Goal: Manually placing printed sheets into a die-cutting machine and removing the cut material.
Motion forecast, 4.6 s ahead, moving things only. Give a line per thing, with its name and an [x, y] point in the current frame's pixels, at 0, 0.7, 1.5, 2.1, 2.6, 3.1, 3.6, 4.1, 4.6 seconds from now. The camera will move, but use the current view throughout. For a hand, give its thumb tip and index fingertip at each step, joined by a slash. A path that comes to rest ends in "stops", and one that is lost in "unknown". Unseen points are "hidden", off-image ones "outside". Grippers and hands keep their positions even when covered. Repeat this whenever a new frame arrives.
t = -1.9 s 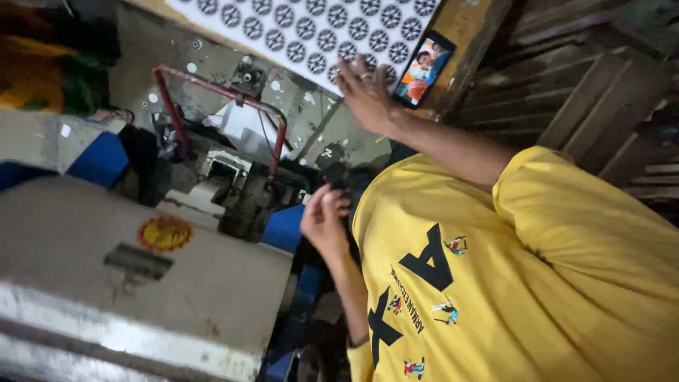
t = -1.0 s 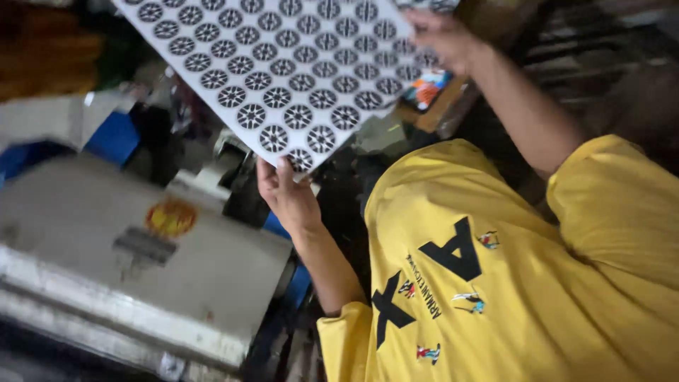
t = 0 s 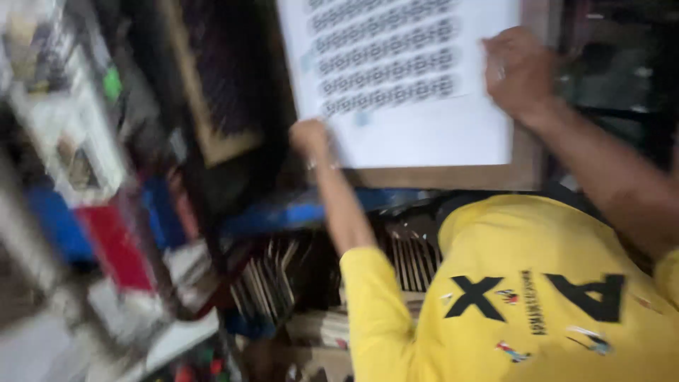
white sheet printed with black wheels: hidden outside outside [448, 51] outside hidden hidden hidden hidden
white sheet printed with black wheels: hidden hidden hidden hidden outside outside outside outside [439, 61]
left hand: [314, 115]/[317, 122] [601, 162]/[601, 158] outside [364, 93]/[365, 98] [371, 98]/[370, 91] [592, 165]/[591, 161] [654, 112]/[655, 118] [561, 111]/[558, 106] [351, 94]/[351, 101]
right hand: [500, 62]/[492, 48] [628, 123]/[650, 99] outside [551, 38]/[549, 8] [634, 105]/[624, 86] [646, 136]/outside outside outside [519, 53]/[521, 22]

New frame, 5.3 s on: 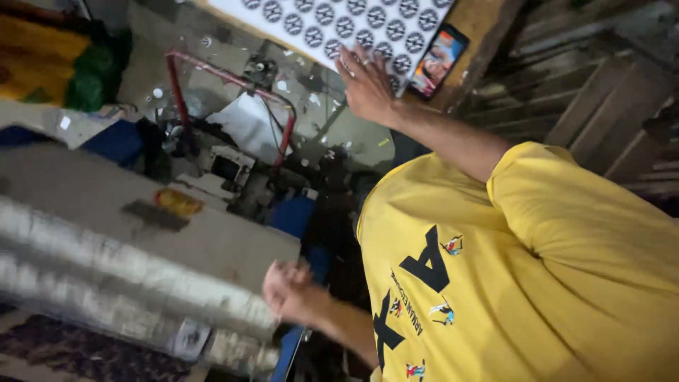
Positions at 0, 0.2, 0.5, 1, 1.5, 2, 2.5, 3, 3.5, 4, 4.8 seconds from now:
white sheet printed with black wheels: [339, 27] [339, 27] [339, 27] [314, 25] [240, 186] [224, 215] hidden hidden hidden hidden hidden
white sheet printed with black wheels: hidden hidden hidden [361, 15] [361, 15] [361, 15] [361, 15] [361, 15] [310, 34] [249, 167] [142, 252]
left hand: [274, 272]/[277, 264] [346, 186]/[343, 179] [370, 140]/[373, 139] [330, 87]/[319, 76] [246, 260]/[257, 256] [233, 266]/[239, 267] [286, 255]/[297, 248] [371, 120]/[375, 121] [337, 78]/[328, 66] [250, 251]/[257, 244] [240, 317]/[240, 306]
right hand: [347, 96]/[334, 67] [366, 97]/[349, 62] [358, 100]/[354, 93] [425, 20]/[427, 27] [285, 110]/[264, 107] [249, 170]/[233, 169] [362, 81]/[351, 43] [362, 89]/[361, 85] [424, 11]/outside [280, 107]/[258, 100] [337, 91]/[320, 82]

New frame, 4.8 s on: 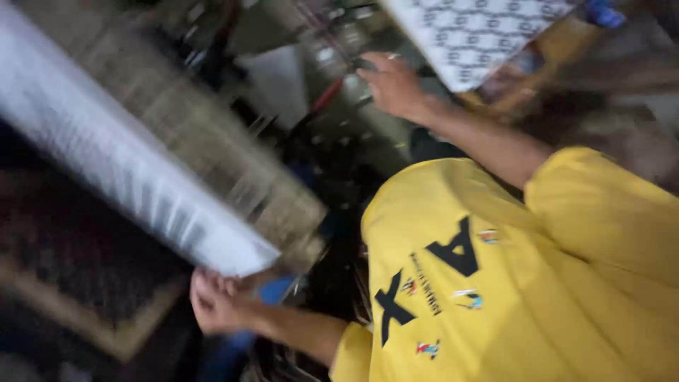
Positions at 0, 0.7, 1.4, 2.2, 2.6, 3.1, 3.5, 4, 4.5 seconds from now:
white sheet printed with black wheels: [472, 30] [472, 30] [349, 74] [213, 170] hidden hidden hidden hidden hidden
white sheet printed with black wheels: hidden hidden [497, 14] [497, 14] [497, 14] [497, 14] outside [287, 111] [213, 182]
left hand: [201, 276]/[205, 266] [416, 126]/[414, 122] [329, 170]/[332, 167] [204, 235]/[208, 235] [279, 241]/[285, 243] [416, 130]/[418, 132] [426, 58]/[425, 55] [263, 210]/[269, 205] [213, 209]/[219, 211]
right hand: [374, 89]/[361, 74] [405, 98]/[406, 82] [454, 71]/[431, 59] [281, 130]/[267, 124] [406, 84]/[407, 47] [412, 90]/[410, 82] [484, 35]/[488, 29] [397, 59]/[368, 46] [291, 111]/[274, 102]

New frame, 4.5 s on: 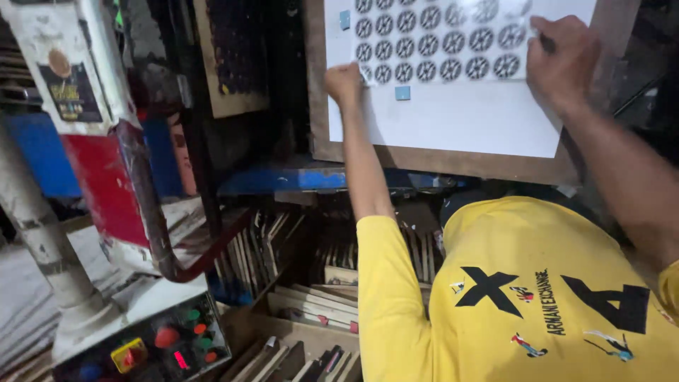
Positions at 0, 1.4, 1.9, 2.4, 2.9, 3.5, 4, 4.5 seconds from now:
white sheet printed with black wheels: hidden outside outside [452, 36] outside hidden hidden hidden
white sheet printed with black wheels: hidden outside outside outside outside outside outside [646, 48]
left hand: [353, 63]/[354, 69] outside [486, 118]/[489, 116] [366, 53]/[365, 61] [397, 121]/[402, 118] [626, 179]/[620, 176] outside [481, 97]/[487, 104]
right hand: [540, 48]/[540, 24] outside outside [552, 33]/outside [640, 91]/[659, 65] [665, 141]/outside unknown

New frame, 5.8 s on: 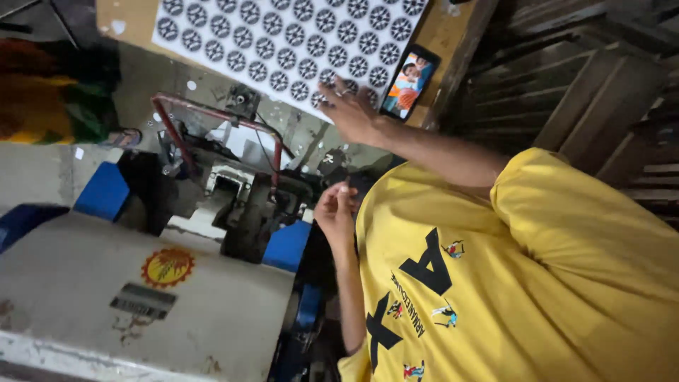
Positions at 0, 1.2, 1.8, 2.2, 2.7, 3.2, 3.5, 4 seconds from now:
white sheet printed with black wheels: [295, 45] [228, 230] [201, 269] hidden hidden hidden hidden hidden
white sheet printed with black wheels: hidden [234, 230] [234, 230] [234, 230] [234, 230] [291, 65] [238, 216] [199, 267]
left hand: [342, 188]/[343, 184] [244, 293]/[256, 284] [241, 293]/[245, 295] [259, 319]/[262, 311] [356, 144]/[352, 137] [290, 124]/[278, 109] [257, 267]/[261, 260] [227, 271]/[234, 268]
right hand: [343, 126]/[322, 104] [250, 136]/[234, 134] [234, 212]/[222, 216] [328, 114]/[307, 86] [334, 115]/[315, 95] [400, 8]/outside [323, 105]/[299, 93] [223, 195]/[200, 188]

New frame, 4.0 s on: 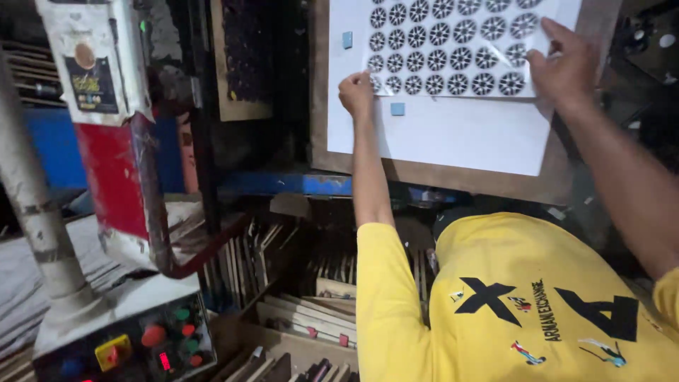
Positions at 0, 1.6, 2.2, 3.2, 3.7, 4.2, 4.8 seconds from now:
white sheet printed with black wheels: hidden outside [535, 63] hidden hidden hidden hidden
white sheet printed with black wheels: hidden outside outside outside outside outside [497, 61]
left hand: [367, 71]/[367, 78] outside [404, 101]/[407, 115] [472, 201]/[466, 190] [593, 161]/[594, 170] outside [394, 90]/[399, 97]

